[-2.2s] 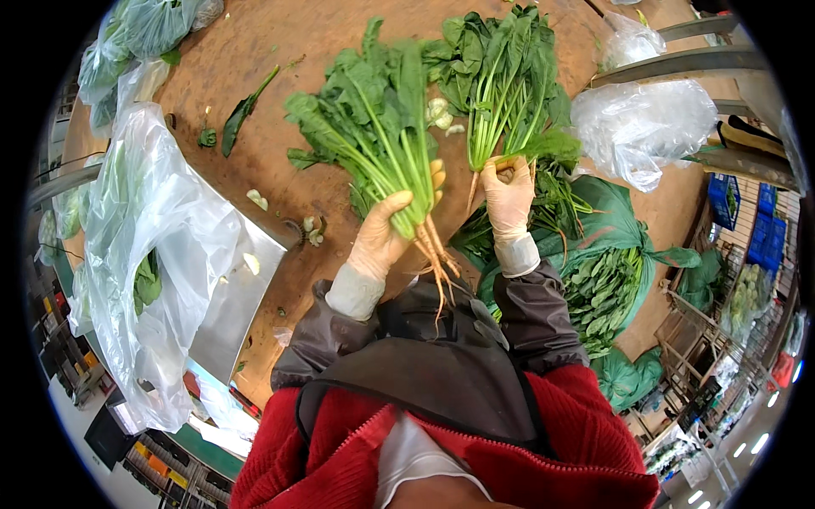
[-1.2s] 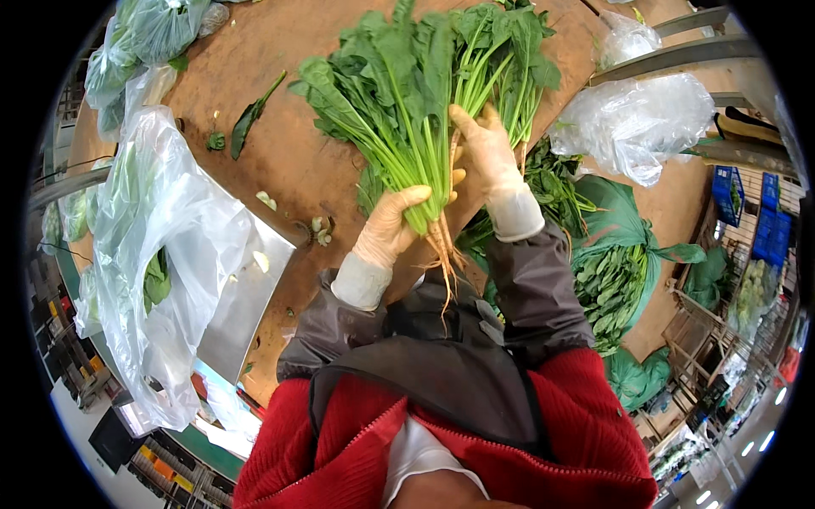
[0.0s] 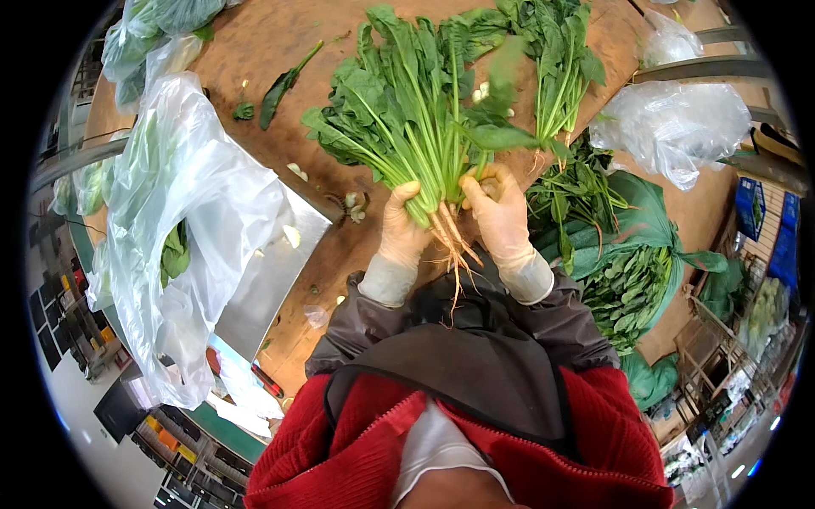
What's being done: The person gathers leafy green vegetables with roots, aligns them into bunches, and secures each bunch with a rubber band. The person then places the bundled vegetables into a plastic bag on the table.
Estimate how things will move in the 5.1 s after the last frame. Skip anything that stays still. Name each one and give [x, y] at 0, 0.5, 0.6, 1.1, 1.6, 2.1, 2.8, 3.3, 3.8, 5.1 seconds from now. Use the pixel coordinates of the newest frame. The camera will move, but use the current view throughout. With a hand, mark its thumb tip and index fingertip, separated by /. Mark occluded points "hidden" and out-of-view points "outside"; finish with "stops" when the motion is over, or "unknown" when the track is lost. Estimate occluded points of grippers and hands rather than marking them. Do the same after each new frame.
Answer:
bunch of spinach with roots: [410, 125] [407, 117] [407, 117] [396, 119] [409, 108] [403, 104] [408, 105] [391, 120] [398, 116] [387, 108]
left hand: [415, 183]/[439, 159] [416, 187]/[436, 170] [422, 190]/[438, 171] [404, 168]/[433, 134] [411, 174]/[436, 149] [399, 166]/[431, 126] [425, 167]/[429, 142] [419, 187]/[443, 153] [410, 187]/[441, 161] [405, 187]/[426, 146]
right hand: [464, 183]/[468, 172] [451, 152]/[456, 135] [457, 146]/[458, 131] [590, 227]/[583, 219] [464, 169]/[470, 159] [549, 211]/[558, 197] [475, 170]/[484, 151] [442, 198]/[442, 185] [431, 221]/[425, 203] [571, 128]/[569, 124]

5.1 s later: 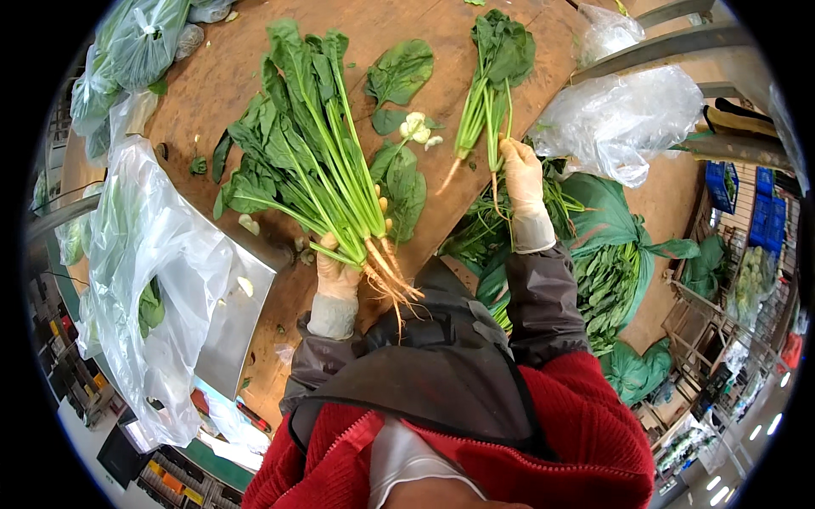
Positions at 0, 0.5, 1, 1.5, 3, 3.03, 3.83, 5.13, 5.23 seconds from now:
bunch of spinach with roots: [312, 159] [314, 156] [327, 142] [464, 107] [433, 92] [433, 91] [314, 115] [337, 170] [328, 170]
thin spinach plant: [499, 115] [491, 110] [514, 148] hidden hidden hidden hidden hidden hidden
spinach plant with root: [481, 89] [481, 89] [481, 89] hidden [503, 112] [505, 113] [495, 102] [361, 156] hidden
left hand: [334, 234]/[356, 188] [338, 233]/[359, 184] [353, 213]/[375, 166] [479, 156]/[495, 148] [451, 131]/[468, 124] [450, 131]/[467, 124] [343, 191]/[363, 139] [374, 224]/[382, 201] [367, 234]/[380, 206]
right hand: [504, 143]/[503, 139] [484, 124]/[487, 118] [536, 149]/[521, 145] [510, 234]/[493, 220] [480, 182]/[480, 178] [482, 186]/[482, 181] [493, 174]/[512, 159] [407, 200]/[410, 188] [395, 215]/[401, 196]

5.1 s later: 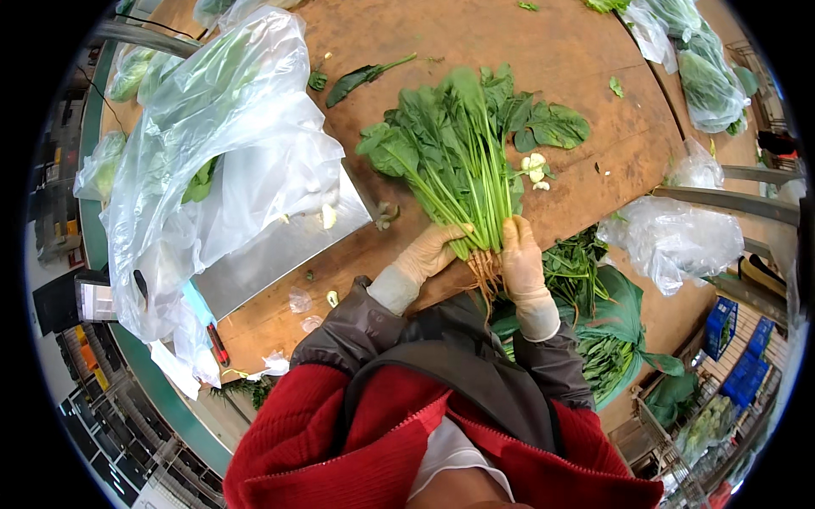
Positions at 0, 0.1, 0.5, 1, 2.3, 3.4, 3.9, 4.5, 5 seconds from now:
bunch of spinach with roots: [458, 163] [453, 158] [451, 157] [388, 97] [465, 234] [212, 109] [215, 124] [199, 109] [189, 113]
large translucent plastic bag: [216, 153] [216, 153] [216, 153] [216, 153] [216, 153] [147, 136] [113, 200] [183, 130] [183, 130]
left hand: [469, 226]/[479, 210] [461, 231]/[477, 213] [452, 221]/[474, 213] [372, 175]/[448, 140] [379, 228]/[457, 292] [81, 246]/[71, 230] [78, 283]/[69, 264] [164, 141]/[155, 107] [155, 143]/[158, 114]
right hand: [508, 221]/[509, 212] [493, 228]/[499, 215] [471, 242]/[483, 221] [568, 133]/[569, 130] [474, 302]/[425, 219] [203, 46]/[208, 44] [204, 43]/[207, 41] [209, 46]/[238, 57] [170, 123]/[179, 121]

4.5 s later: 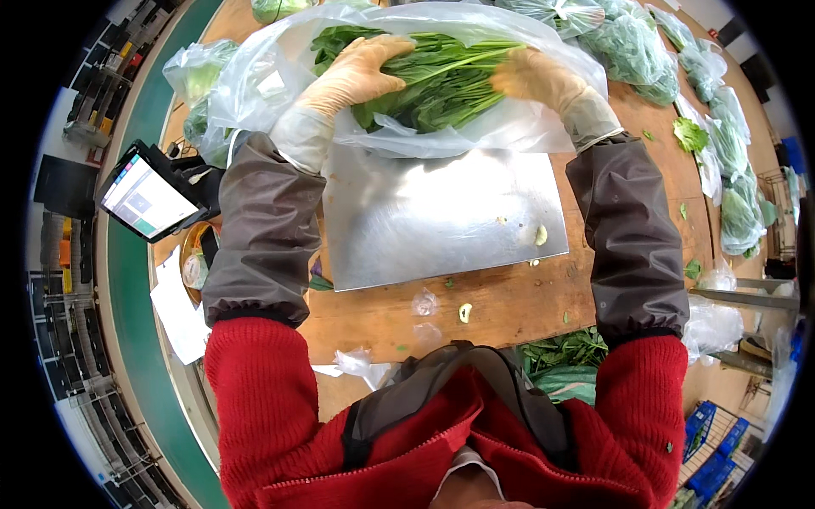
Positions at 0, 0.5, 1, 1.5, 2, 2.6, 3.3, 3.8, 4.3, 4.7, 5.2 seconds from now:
bunch of spinach with roots: [433, 79] [429, 74] [467, 153] stops
large armful of spinach: hidden hidden [551, 465] [551, 465] [540, 459] [543, 458] [538, 449] [534, 448] [545, 460] stops
left hand: [395, 77]/[411, 42] [388, 72]/[400, 49] [393, 120]/[423, 109] [553, 389]/[559, 395] [505, 439]/[503, 424] [517, 446]/[517, 433] [518, 439]/[515, 425] [520, 438]/[515, 415] [534, 453]/[518, 424] [536, 447]/[522, 423] [544, 443]/[527, 436]
right hand: [505, 44]/[494, 66] [513, 82]/[491, 82] [492, 368]/[477, 366] [508, 450]/[500, 444] [514, 460]/[512, 466] [514, 455]/[525, 461] [515, 458]/[514, 443] [513, 451]/[507, 437] [523, 481]/[515, 461] [533, 477]/[526, 467] [534, 479]/[525, 465]

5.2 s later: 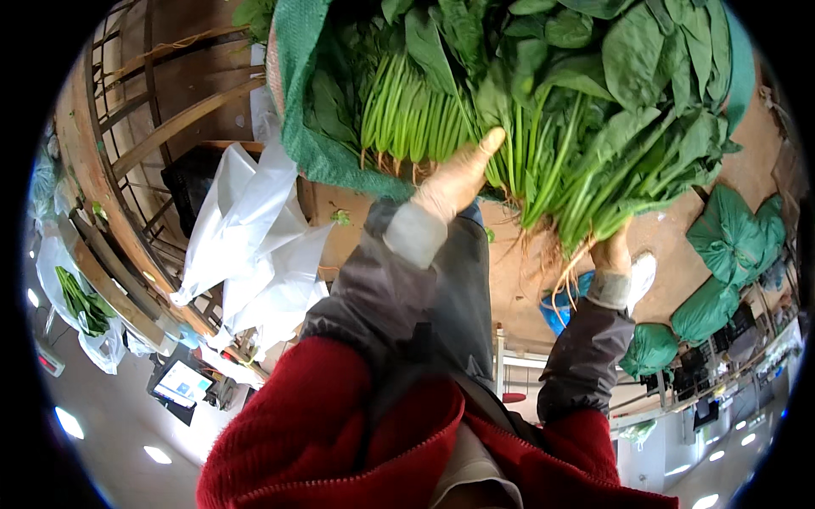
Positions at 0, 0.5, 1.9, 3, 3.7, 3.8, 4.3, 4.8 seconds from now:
large armful of spinach: [605, 140] [609, 141] [756, 377] hidden hidden hidden hidden hidden
left hand: [511, 142]/[506, 147] [541, 159]/[537, 134] [650, 461]/[667, 384] unknown
right hand: [625, 212]/[595, 184] [629, 212]/[607, 188] [662, 323]/[627, 291] unknown

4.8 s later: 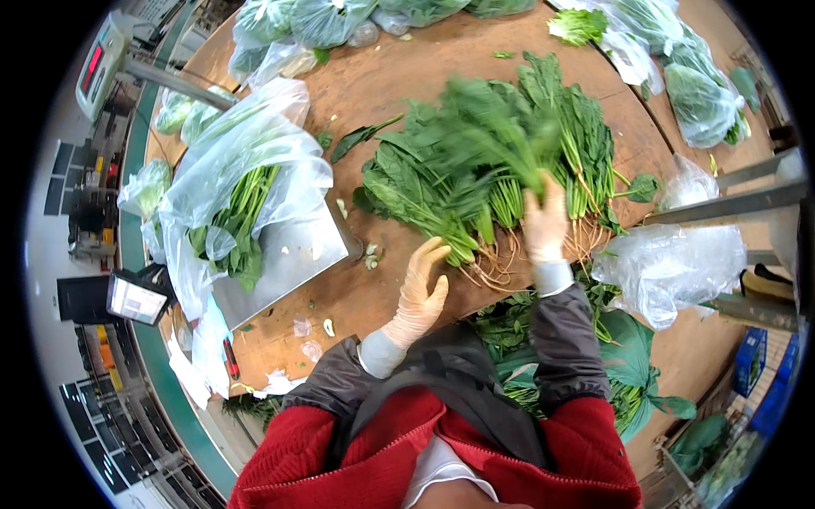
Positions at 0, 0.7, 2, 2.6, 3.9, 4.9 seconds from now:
large armful of spinach: [490, 159] [490, 168] [537, 154] stops
small bunch of spinach: [414, 197] [414, 197] [458, 179] [451, 182] [434, 204] [434, 230]
left hand: [442, 278]/[447, 250] [447, 280]/[456, 262] [445, 221]/[429, 195] [448, 238]/[447, 207] [459, 245]/[452, 236] [447, 279]/[434, 273]
right hand: [529, 193]/[544, 173] [508, 205]/[524, 166] [497, 221]/[498, 214] [469, 248]/[500, 209] [537, 301]/[550, 279] [473, 273]/[469, 269]

